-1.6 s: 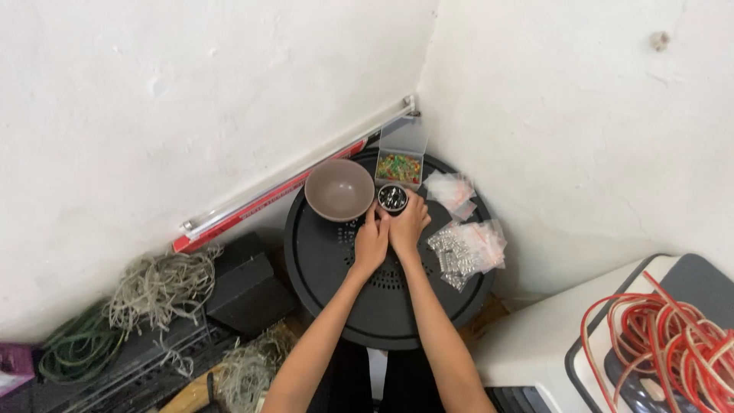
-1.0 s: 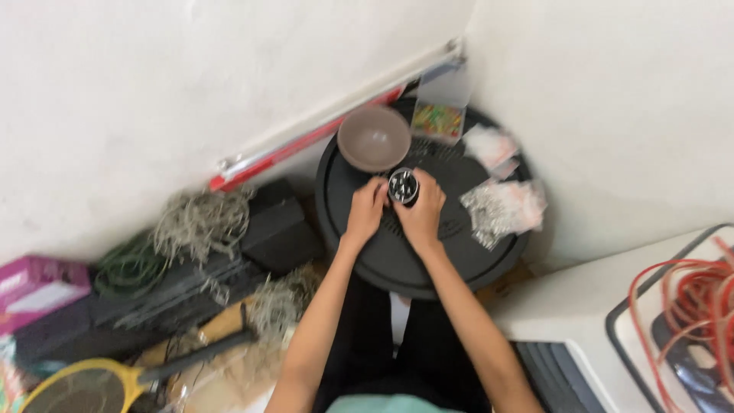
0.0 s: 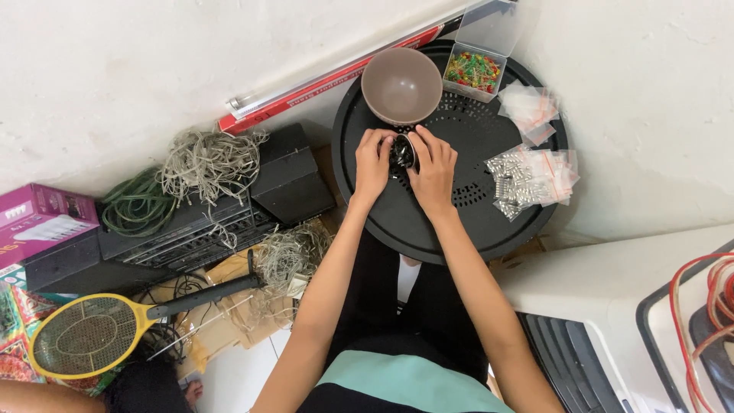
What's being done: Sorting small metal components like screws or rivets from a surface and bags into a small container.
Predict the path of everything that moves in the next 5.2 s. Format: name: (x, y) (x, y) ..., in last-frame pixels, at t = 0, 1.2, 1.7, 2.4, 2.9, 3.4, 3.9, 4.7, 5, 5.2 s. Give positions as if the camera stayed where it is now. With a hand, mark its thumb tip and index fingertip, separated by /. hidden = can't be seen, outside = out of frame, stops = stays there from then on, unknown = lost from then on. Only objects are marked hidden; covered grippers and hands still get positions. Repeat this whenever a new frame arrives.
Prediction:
small round metal cup: (403, 150) (402, 149) (420, 140) (455, 119) (455, 105) stops
bunch of small black and silver components: (397, 164) (394, 167) (376, 178) stops
left hand: (387, 137)/(397, 136) (382, 134)/(391, 134) (391, 138)/(399, 135) (453, 136)/(457, 133) (422, 172)/(422, 158) (375, 158)/(373, 152) (382, 162)/(381, 155) (377, 156)/(377, 153) (378, 153)/(376, 148) (388, 154)/(384, 151)
right hand: (409, 154)/(408, 132) (403, 154)/(409, 131) (400, 150)/(433, 127) (455, 136)/(482, 121) (440, 147)/(451, 128) (394, 167)/(394, 160) (391, 162)/(386, 161) (388, 167)/(387, 163) (388, 166)/(385, 155) (393, 160)/(391, 158)

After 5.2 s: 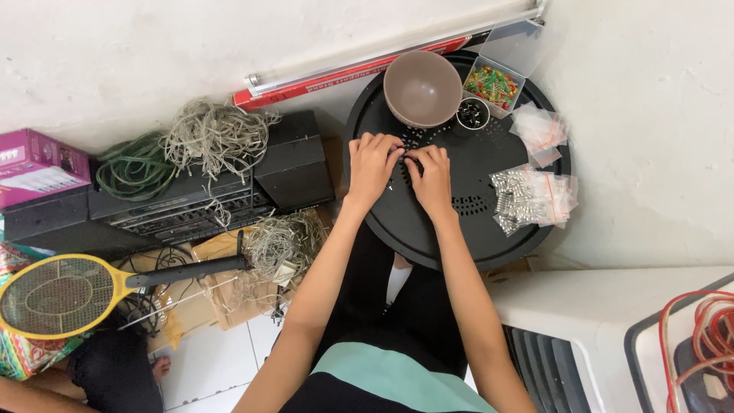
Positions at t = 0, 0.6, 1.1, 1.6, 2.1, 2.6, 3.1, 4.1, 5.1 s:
left hand: (404, 151)/(401, 147) (464, 150)/(457, 150) (462, 152)/(458, 155) (460, 158)/(459, 154) (461, 156)/(459, 156) (459, 160)/(458, 156) (443, 160)/(440, 162) (411, 147)/(409, 144) (464, 158)/(457, 156)
right hand: (407, 159)/(405, 156) (473, 158)/(473, 162) (477, 159)/(474, 155) (469, 162)/(471, 154) (470, 163)/(473, 151) (470, 164)/(471, 152) (457, 159)/(455, 152) (396, 181)/(399, 178) (473, 158)/(474, 161)

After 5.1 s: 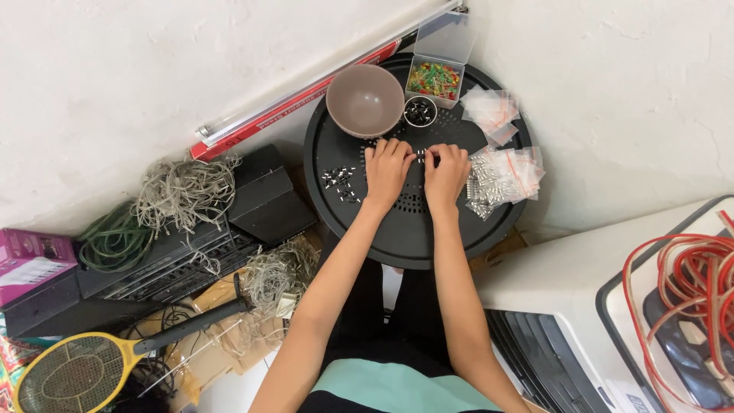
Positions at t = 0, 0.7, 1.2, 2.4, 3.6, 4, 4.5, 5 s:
left hand: (416, 155)/(409, 155) (411, 158)/(408, 154) (409, 156)/(412, 151) (404, 159)/(407, 154) (342, 166)/(339, 164) (355, 165)/(348, 163) (396, 165)/(388, 162) (405, 158)/(405, 156)
right hand: (427, 151)/(429, 154) (428, 156)/(429, 157) (428, 156)/(427, 155) (429, 154)/(425, 151) (348, 201)/(344, 198) (355, 196)/(353, 193) (406, 160)/(408, 159) (434, 153)/(435, 155)

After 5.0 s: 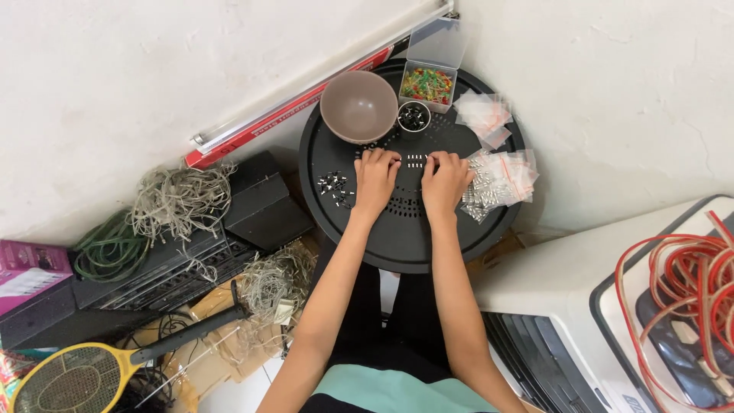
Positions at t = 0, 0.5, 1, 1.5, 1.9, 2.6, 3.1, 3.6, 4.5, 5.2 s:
left hand: (400, 163)/(400, 161) (404, 163)/(402, 159) (406, 162)/(403, 159) (405, 161)/(402, 160) (398, 157)/(396, 159) (324, 174)/(324, 172) (328, 172)/(325, 170) (330, 168)/(326, 169) (395, 167)/(391, 172) (399, 171)/(395, 170)
right hand: (429, 158)/(430, 159) (430, 161)/(428, 160) (427, 163)/(427, 163) (428, 163)/(427, 164) (429, 158)/(427, 158) (353, 188)/(330, 181) (352, 188)/(327, 181) (347, 182)/(343, 182) (430, 159)/(430, 157) (430, 163)/(431, 162)

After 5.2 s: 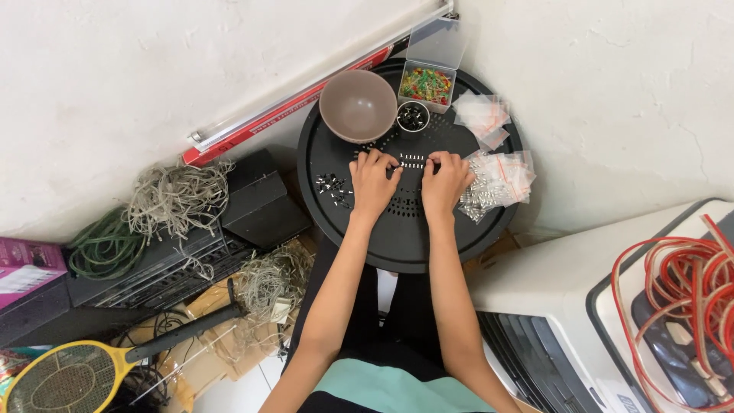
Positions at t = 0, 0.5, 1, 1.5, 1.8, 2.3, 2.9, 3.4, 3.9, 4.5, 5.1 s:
left hand: (399, 170)/(395, 168) (394, 159)/(391, 163) (396, 162)/(395, 163) (397, 162)/(401, 155) (397, 161)/(403, 157) (398, 161)/(403, 156) (396, 162)/(401, 156) (396, 162)/(400, 157) (396, 162)/(400, 158) (393, 166)/(394, 163) (321, 176)/(321, 175)
right hand: (429, 162)/(430, 161) (429, 162)/(427, 161) (430, 165)/(427, 161) (430, 165)/(428, 160) (430, 165)/(427, 160) (428, 160)/(427, 160) (424, 159)/(427, 161) (419, 160)/(429, 158) (412, 161)/(429, 151) (403, 159)/(422, 143) (345, 197)/(341, 192)

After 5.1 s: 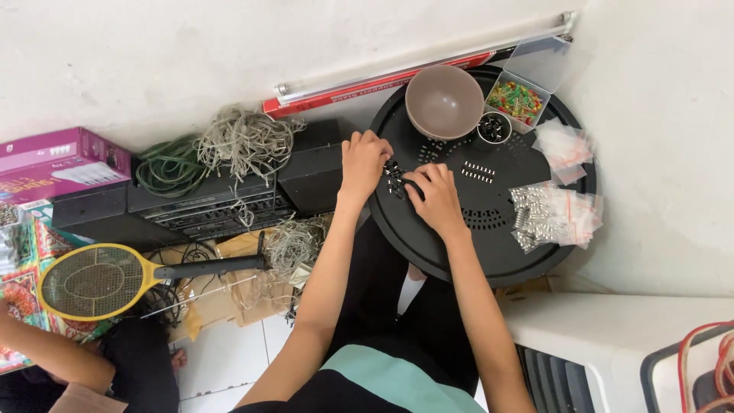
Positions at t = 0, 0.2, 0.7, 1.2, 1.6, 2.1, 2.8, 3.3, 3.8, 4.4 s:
left hand: (388, 158)/(388, 156) (394, 162)/(394, 160) (403, 171)/(399, 167) (408, 164)/(407, 164) (430, 167)/(428, 169) (462, 165)/(463, 167) (458, 157)/(462, 157) (460, 166)/(466, 162) (464, 169)/(469, 165) (466, 168)/(473, 165)
right hand: (406, 184)/(404, 178) (401, 187)/(402, 182) (407, 184)/(406, 182) (420, 177)/(419, 173) (443, 170)/(443, 167) (505, 174)/(510, 170) (507, 176)/(509, 177) (504, 181)/(503, 177) stops

